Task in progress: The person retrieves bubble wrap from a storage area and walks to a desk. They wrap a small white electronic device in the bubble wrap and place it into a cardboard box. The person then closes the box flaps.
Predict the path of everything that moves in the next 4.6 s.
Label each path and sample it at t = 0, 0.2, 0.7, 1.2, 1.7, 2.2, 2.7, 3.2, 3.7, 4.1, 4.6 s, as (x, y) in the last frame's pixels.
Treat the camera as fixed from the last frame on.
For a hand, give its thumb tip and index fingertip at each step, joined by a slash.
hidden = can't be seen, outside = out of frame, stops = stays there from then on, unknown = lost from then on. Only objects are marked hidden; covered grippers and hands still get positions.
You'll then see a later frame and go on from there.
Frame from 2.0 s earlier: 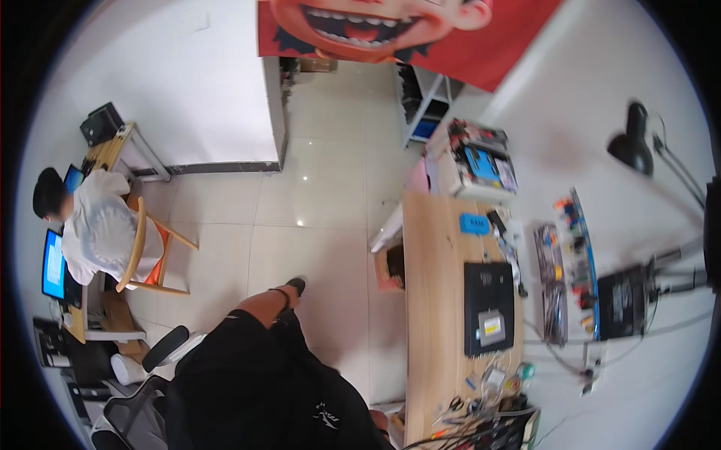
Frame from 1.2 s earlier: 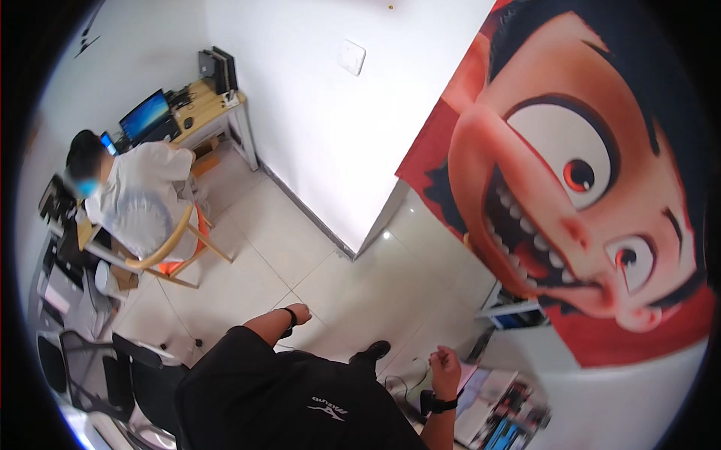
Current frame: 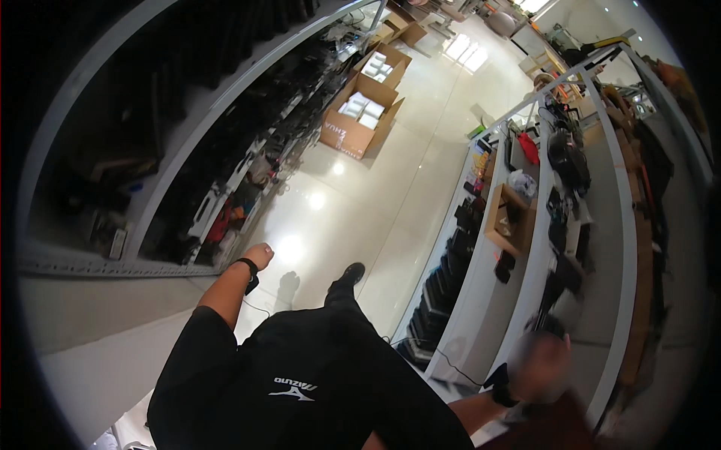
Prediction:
clear bubble wrap sheet: hidden hidden hidden (369, 11) (369, 11) (369, 11) (369, 11) (372, 13) outside outside outside
red cartoon door curtain: (546, 425) hidden hidden hidden hidden hidden outside stops
left hand: (271, 253)/(268, 256) (284, 236)/(280, 240) (289, 233)/(285, 239) (434, 64)/(429, 68) (375, 117)/(373, 124) (394, 42)/(391, 46) (425, 58)/(424, 63) (445, 35)/(445, 37) outside outside outside
right hand: (545, 343)/(567, 333) (556, 240)/(567, 229) (512, 145)/(513, 141) (510, 114)/(511, 113) (503, 69)/(503, 68) (463, 30)/(462, 29) (393, 13)/(387, 12) (377, 17)/(376, 18) outside outside outside

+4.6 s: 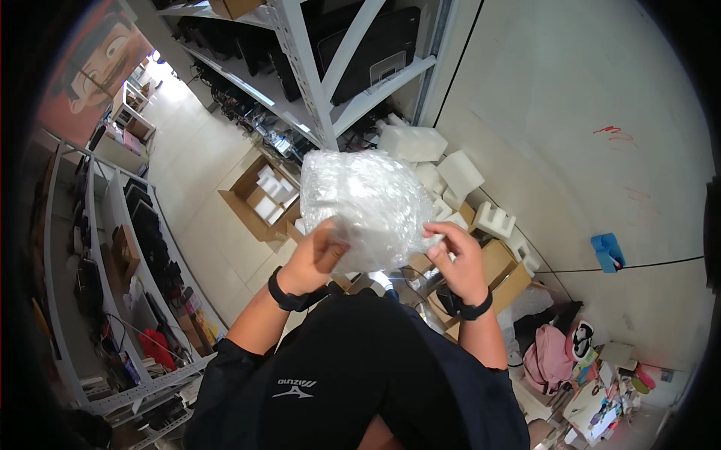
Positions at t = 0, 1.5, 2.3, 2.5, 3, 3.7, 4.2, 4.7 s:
clear bubble wrap sheet: (366, 208) (364, 215) (375, 239) (376, 200) (375, 211) (375, 219) (374, 220) (457, 177)
left hand: (349, 246)/(354, 234) (305, 191)/(317, 194) (262, 196)/(276, 194) (280, 185)/(296, 173) (294, 202)/(315, 188) (312, 238)/(323, 232) (304, 275)/(314, 266) (248, 214)/(254, 202)
right hand: (428, 246)/(429, 232) (402, 247)/(400, 228) (458, 264)/(454, 244) (441, 244)/(453, 228) (380, 261)/(374, 242) (425, 266)/(412, 248) (456, 244)/(449, 228) (508, 227)/(512, 214)

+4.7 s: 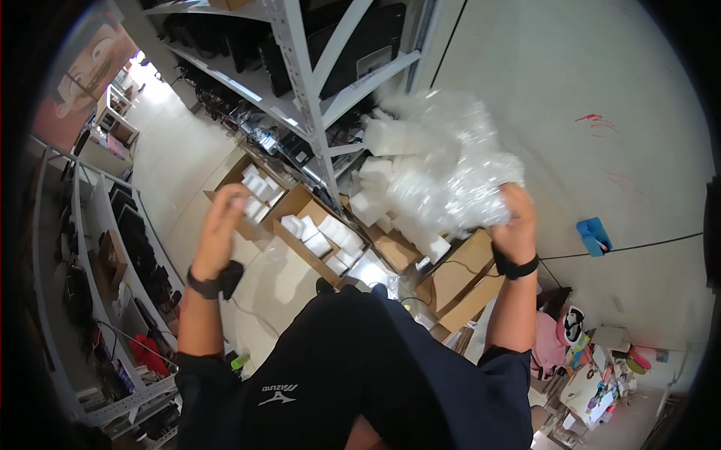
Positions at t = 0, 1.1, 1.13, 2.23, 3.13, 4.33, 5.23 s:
clear bubble wrap sheet: (445, 163) (429, 245) (429, 250) (420, 265) (407, 242) (377, 256) (382, 218)
left hand: (239, 205)/(244, 193) (359, 240)/(354, 221) (365, 233)/(363, 210) (419, 249)/(407, 242) (375, 242)/(399, 234) (353, 343)/(339, 332) (349, 272)/(349, 247)
right hand: (497, 210)/(500, 197) (490, 255)/(491, 242) (489, 252)/(490, 238) (447, 233)/(448, 234) (453, 215)/(451, 215) (415, 335)/(422, 320) (422, 279)/(417, 250)

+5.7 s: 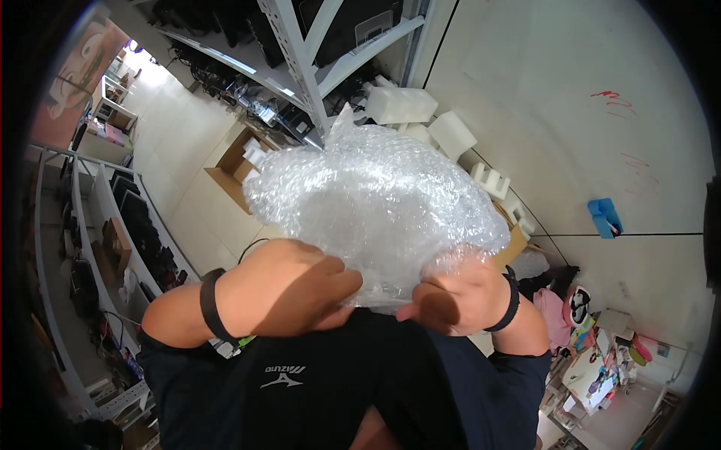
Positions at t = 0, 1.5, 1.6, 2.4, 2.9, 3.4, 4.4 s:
clear bubble wrap sheet: (377, 211) (343, 176) (339, 181) (355, 178) (363, 194) (397, 181) (401, 217)
left hand: (339, 310)/(330, 292) (256, 156)/(280, 127) (239, 154)/(255, 135) (274, 179)/(287, 169) (211, 195)/(217, 192) (315, 237)/(311, 178) (349, 242)/(342, 231)
right hand: (407, 310)/(431, 300) (464, 223)/(470, 213) (485, 223)/(491, 217) (409, 202)/(429, 171) (489, 172)/(499, 179) (484, 176)/(488, 186) (476, 175)/(472, 186)

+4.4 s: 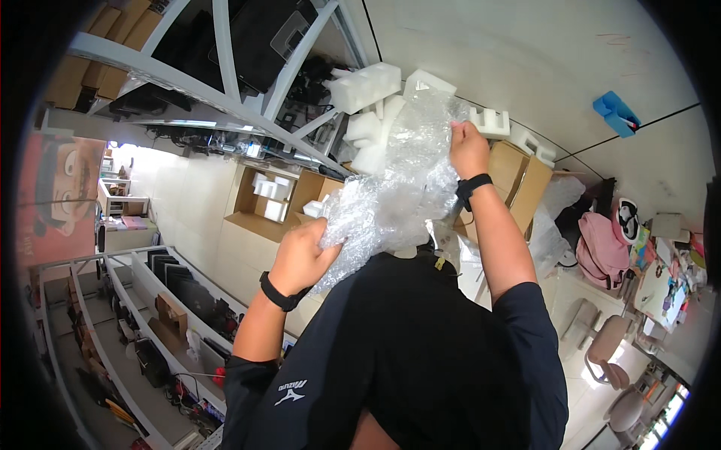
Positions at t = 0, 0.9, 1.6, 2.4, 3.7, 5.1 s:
clear bubble wrap sheet: (389, 197) (341, 194) (350, 184) (437, 140) (321, 202) (362, 199)
left hand: (339, 242)/(330, 234) (288, 229)/(284, 217) (167, 275)/(177, 264) (305, 207)/(291, 188) (291, 212)/(300, 204) (213, 333)/(207, 304)
right hand: (456, 122)/(458, 135) (379, 189)/(377, 153) (484, 150)/(479, 145) (497, 136)/(475, 122) (341, 194)/(354, 158) (490, 141)/(489, 137)

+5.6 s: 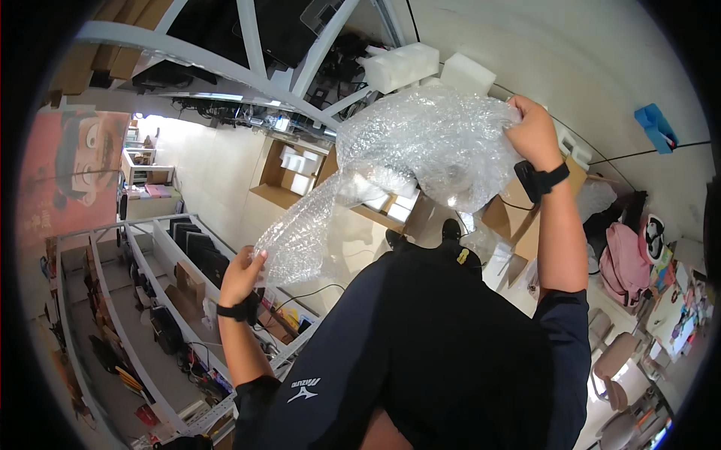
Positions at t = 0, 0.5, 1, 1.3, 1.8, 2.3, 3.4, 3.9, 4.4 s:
clear bubble wrap sheet: (400, 157) (463, 152) (446, 168) (416, 147) (353, 185) (388, 208) (416, 278) (270, 283) (239, 305)
clear bubble wrap piece: hidden hidden hidden hidden hidden hidden (470, 153) (467, 145) (463, 133)
left hand: (264, 253)/(258, 254) (383, 194)/(372, 168) (261, 203)/(269, 191) (245, 184)/(251, 177) (293, 202)/(298, 187) (363, 204)/(358, 183) (387, 285)/(383, 282) (204, 308)/(196, 296) (175, 344)/(169, 336)
right hand: (511, 124)/(510, 113) (562, 124)/(556, 110) (654, 156)/(653, 153) (634, 130)/(630, 130) (377, 181)/(355, 160) (387, 196)/(384, 189) (504, 108)/(506, 109) (564, 31)/(582, 12) (343, 234)/(337, 224)

